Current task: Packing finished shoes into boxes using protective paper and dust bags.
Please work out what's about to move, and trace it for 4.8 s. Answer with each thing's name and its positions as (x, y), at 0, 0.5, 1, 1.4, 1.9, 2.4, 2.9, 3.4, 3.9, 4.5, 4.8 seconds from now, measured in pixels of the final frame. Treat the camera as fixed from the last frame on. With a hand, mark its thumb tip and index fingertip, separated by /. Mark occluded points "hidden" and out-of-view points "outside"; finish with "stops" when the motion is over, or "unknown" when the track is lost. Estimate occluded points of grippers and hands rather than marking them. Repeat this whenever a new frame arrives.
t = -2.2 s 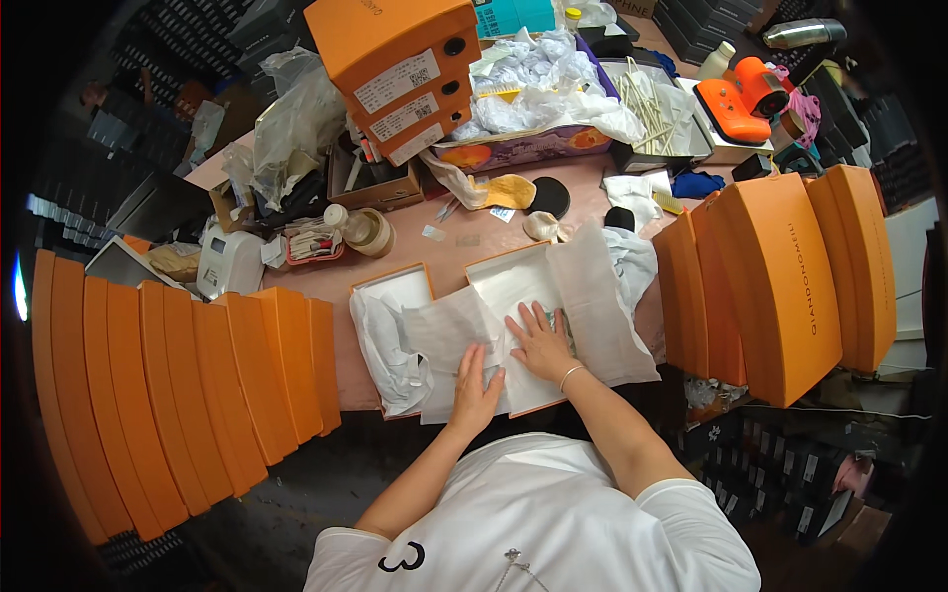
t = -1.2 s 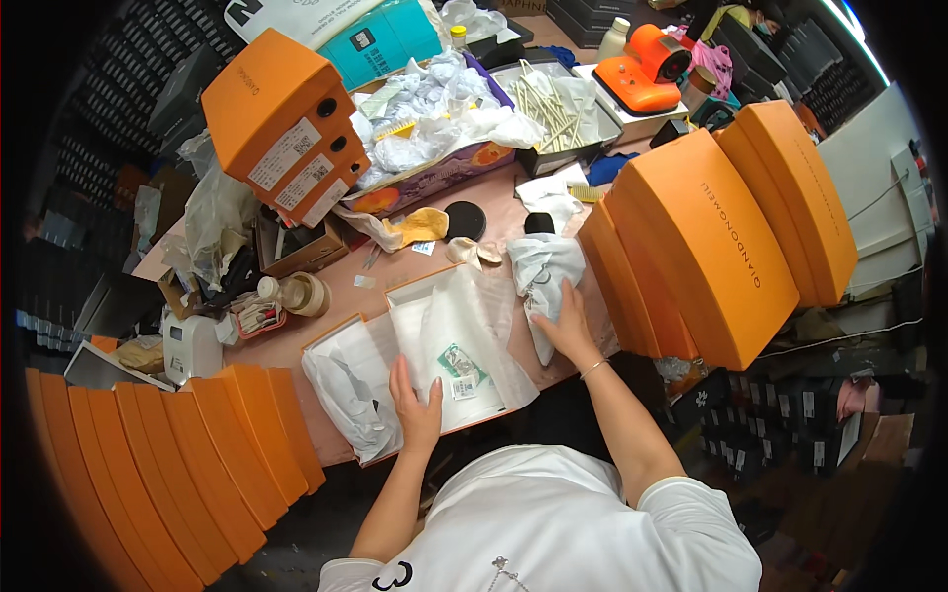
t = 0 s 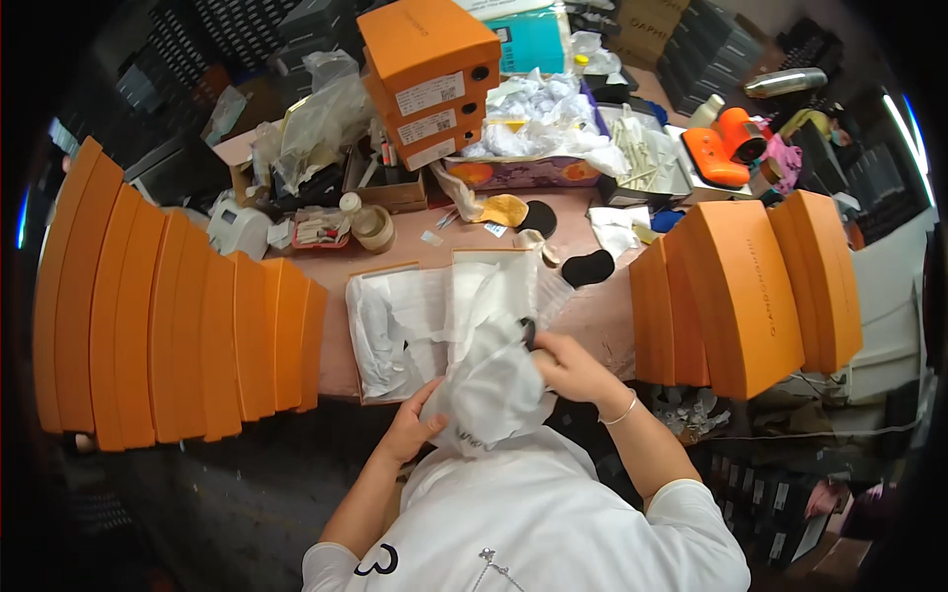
black strappy high-heeled sandal: (526, 333) (582, 235) (483, 298) (444, 303) (437, 306) (463, 313) (452, 292) (437, 295) (404, 293) (412, 338) (439, 350)
white cloth dust bag: (492, 388) (494, 274) (512, 291) stops
black oval sponge pad: (587, 268) (587, 268) (587, 268) (587, 268) (587, 268) (587, 268) (587, 268) (593, 253) (452, 313) (437, 388) (481, 309)
white paper stuffing wad: hidden (544, 215) (469, 348) (450, 317) (447, 344) (493, 329) hidden hidden hidden hidden hidden
left hand: (445, 408)/(448, 381) (477, 366)/(474, 360) (439, 307)/(495, 301) (414, 314)/(451, 300) (424, 330)/(445, 299) (434, 315)/(463, 310) (432, 281)/(447, 259) (410, 274)/(439, 276) (373, 272)/(407, 265) (389, 320)/(422, 307) (399, 329)/(453, 318)
right hand: (529, 361)/(519, 347) (625, 240)/(614, 234) (521, 238)/(509, 234) (475, 348)/(456, 301) (471, 372)/(449, 329) (483, 320)/(458, 329) (545, 297)/(538, 274) (590, 258)/(598, 238) (477, 306)/(467, 282) (439, 386)/(435, 382) (475, 304)/(471, 301)

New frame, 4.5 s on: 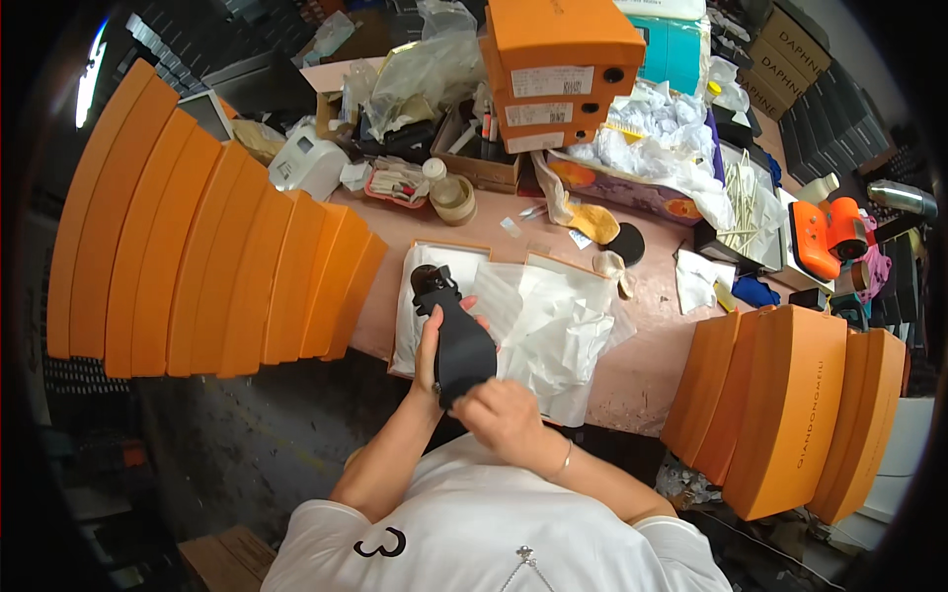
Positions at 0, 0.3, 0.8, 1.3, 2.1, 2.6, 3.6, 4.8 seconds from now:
black strappy high-heeled sandal: (456, 337) (480, 360) (489, 386) (492, 408) (479, 378) (452, 331) (563, 305) (563, 305)
white cloth dust bag: (410, 318) (410, 318) (410, 318) (410, 318) (410, 318) (410, 318) (427, 308) (483, 327)
black oval sponge pad: (465, 397) (537, 329) (490, 338) (493, 378) (492, 338) (518, 385) (574, 324) (637, 316)
left hand: (438, 308)/(477, 303) (446, 320)/(506, 323) (464, 362)/(506, 352) (499, 421)/(511, 414) (454, 348)/(491, 344) (405, 291)/(472, 289) (424, 302)/(396, 283) (401, 269)/(426, 258)
right hand: (467, 395)/(465, 391) (533, 322)/(530, 316) (492, 376)/(486, 358) (532, 385)/(504, 374) (491, 369)/(478, 342) (527, 410)/(506, 384) (576, 334)/(580, 308) (516, 356)/(511, 332)

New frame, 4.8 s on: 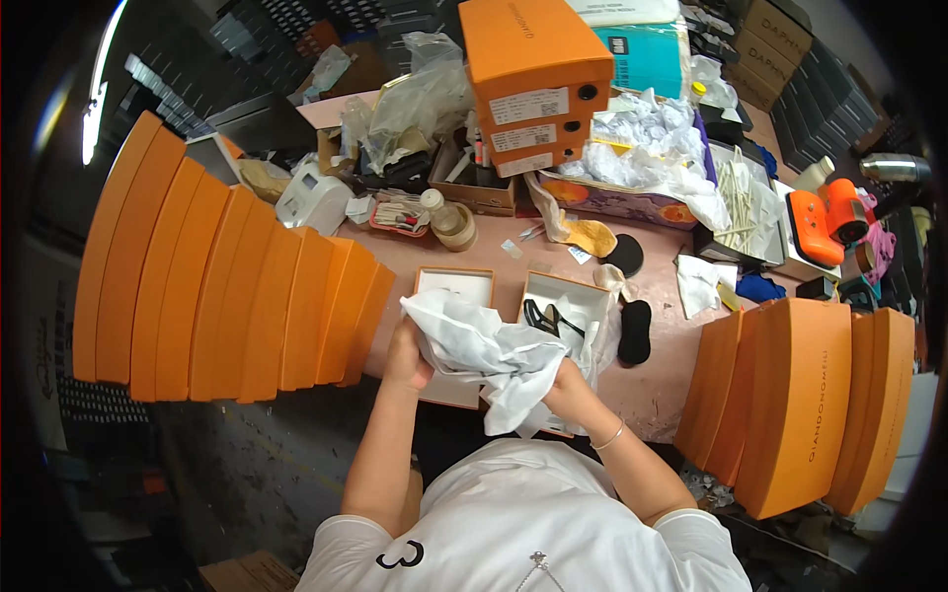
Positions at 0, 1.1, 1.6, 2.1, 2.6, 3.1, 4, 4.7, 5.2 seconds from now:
black strappy high-heeled sandal: hidden (489, 320) (519, 335) (514, 350) (491, 369) (465, 338) (462, 342) (505, 324) (554, 362)
white cloth dust bag: (486, 352) (526, 374) (460, 354) stops
black oval sponge pad: (634, 332) (634, 322) (625, 253) (519, 350) (498, 321) (541, 385) (501, 398) (647, 335) (647, 335)
left hand: (405, 301)/(429, 290) (507, 340)/(516, 334) (529, 378)/(525, 375) (516, 410)/(509, 401) (476, 349)/(511, 374) (435, 311)/(487, 326) (425, 319)/(479, 328) (514, 368)/(503, 331) (494, 373)/(490, 355)
right hand: (519, 378)/(513, 356) (619, 353)/(629, 337) (632, 269)/(638, 249) (513, 352)/(521, 345) (501, 350)/(498, 338) (543, 396)/(535, 379) (523, 413)/(508, 397) (502, 374)/(528, 319) (568, 360)/(535, 366)

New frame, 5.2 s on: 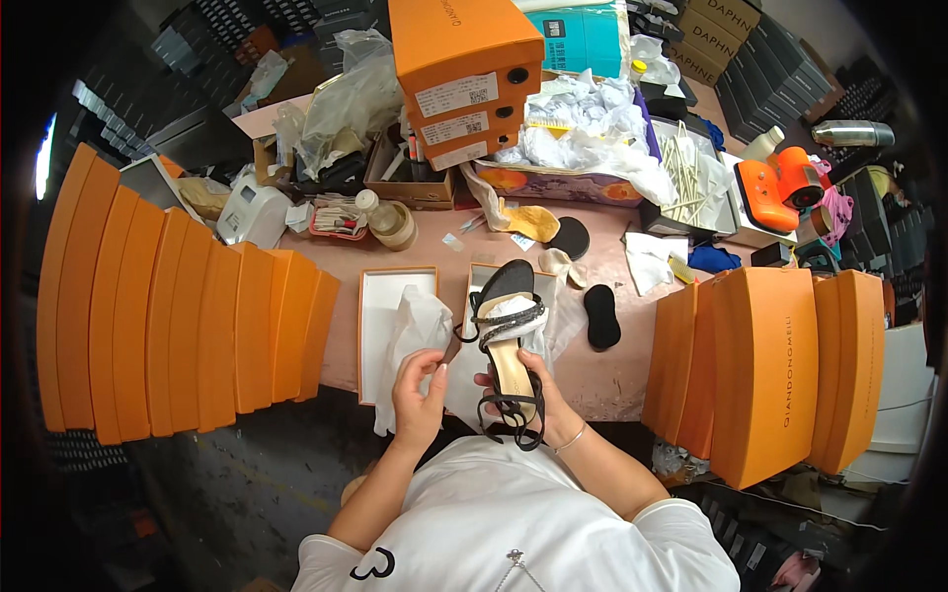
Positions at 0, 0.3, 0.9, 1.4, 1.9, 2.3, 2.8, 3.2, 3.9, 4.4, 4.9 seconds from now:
black strappy high-heeled sandal: (508, 352) (485, 354) (485, 339) (483, 356) (490, 356) (494, 375) stops
left hand: (447, 370)/(441, 352) (459, 355)/(467, 339) (483, 366)/(478, 346) (481, 379)/(486, 360) (499, 415)/(496, 397) (498, 421)/(500, 417) (506, 425)/(515, 421) (508, 431)/(515, 425) (509, 431)/(516, 425) (507, 425)/(516, 423) (506, 409)/(522, 403)
right hand: (522, 349)/(489, 358) (504, 347)/(472, 371) (490, 408)/(504, 323) (499, 439)/(504, 367) (497, 436)/(512, 408) (514, 421)/(511, 412) (525, 423)/(521, 410) (522, 429)/(517, 417) (524, 425)/(517, 416) (523, 410)/(519, 402) (603, 279)/(599, 274)

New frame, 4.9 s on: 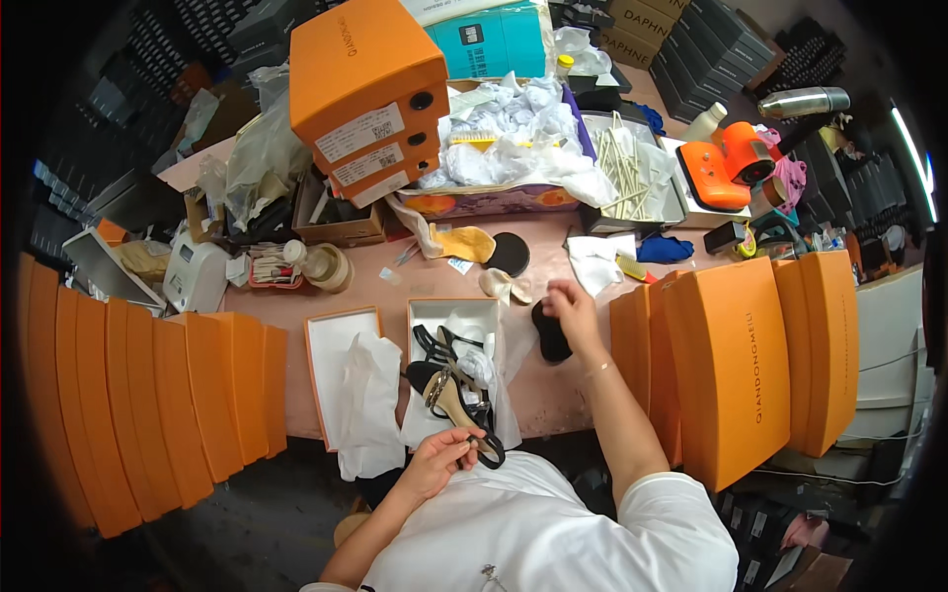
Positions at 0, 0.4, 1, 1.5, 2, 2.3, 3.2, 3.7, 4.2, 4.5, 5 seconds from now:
black strappy high-heeled sandal: (452, 407) (453, 394) (448, 397) (456, 387) (451, 397) stops
gray-brown rubber cleaning block: hidden hidden (572, 234) (551, 260) (538, 264) (546, 301) (483, 456) (489, 447) (511, 450) (516, 453) (475, 447)
small white wiping cloth: (597, 262) (597, 262) (597, 262) (599, 268) (544, 230) stops
left hand: (466, 444)/(482, 435) (463, 444)/(478, 434) (457, 439)/(470, 442) (463, 426)/(474, 428) (462, 443)/(475, 437) (465, 443)/(475, 431) (471, 460)/(486, 455) (467, 460)/(482, 451) stops
right hand: (552, 294)/(548, 289) (578, 247)/(585, 245) (572, 244)/(578, 235) (555, 268)/(558, 259) (546, 263)/(537, 258) (550, 298)/(541, 295) (494, 460)/(491, 449) (500, 464)/(497, 453) (506, 454)/(507, 445) (510, 456)/(510, 447) (489, 455)/(489, 447)

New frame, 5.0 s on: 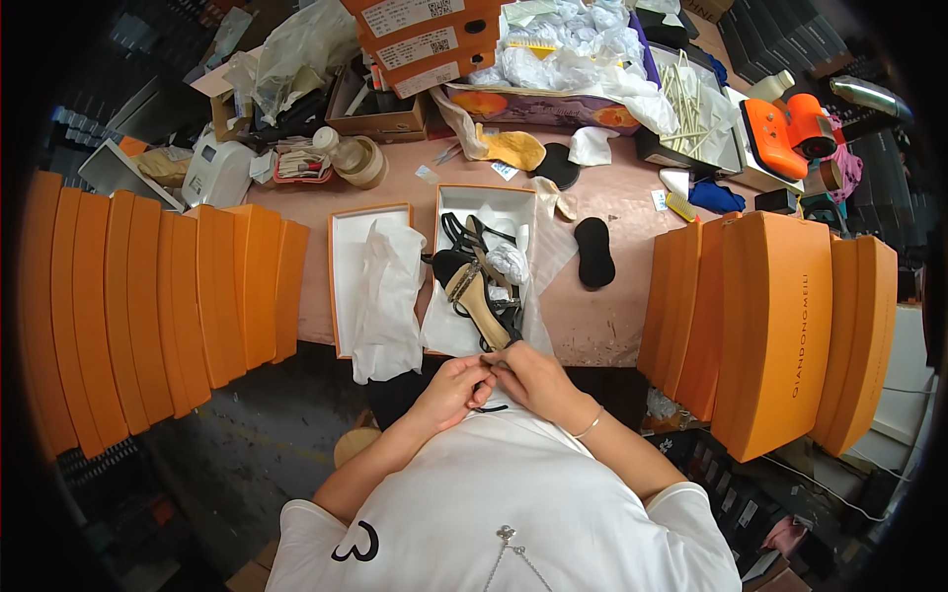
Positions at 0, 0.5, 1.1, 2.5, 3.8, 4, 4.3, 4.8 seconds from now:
gray-brown rubber cleaning block: (495, 360) (526, 363) (501, 367) (501, 354) (486, 367) (514, 358) (519, 362) (490, 366)

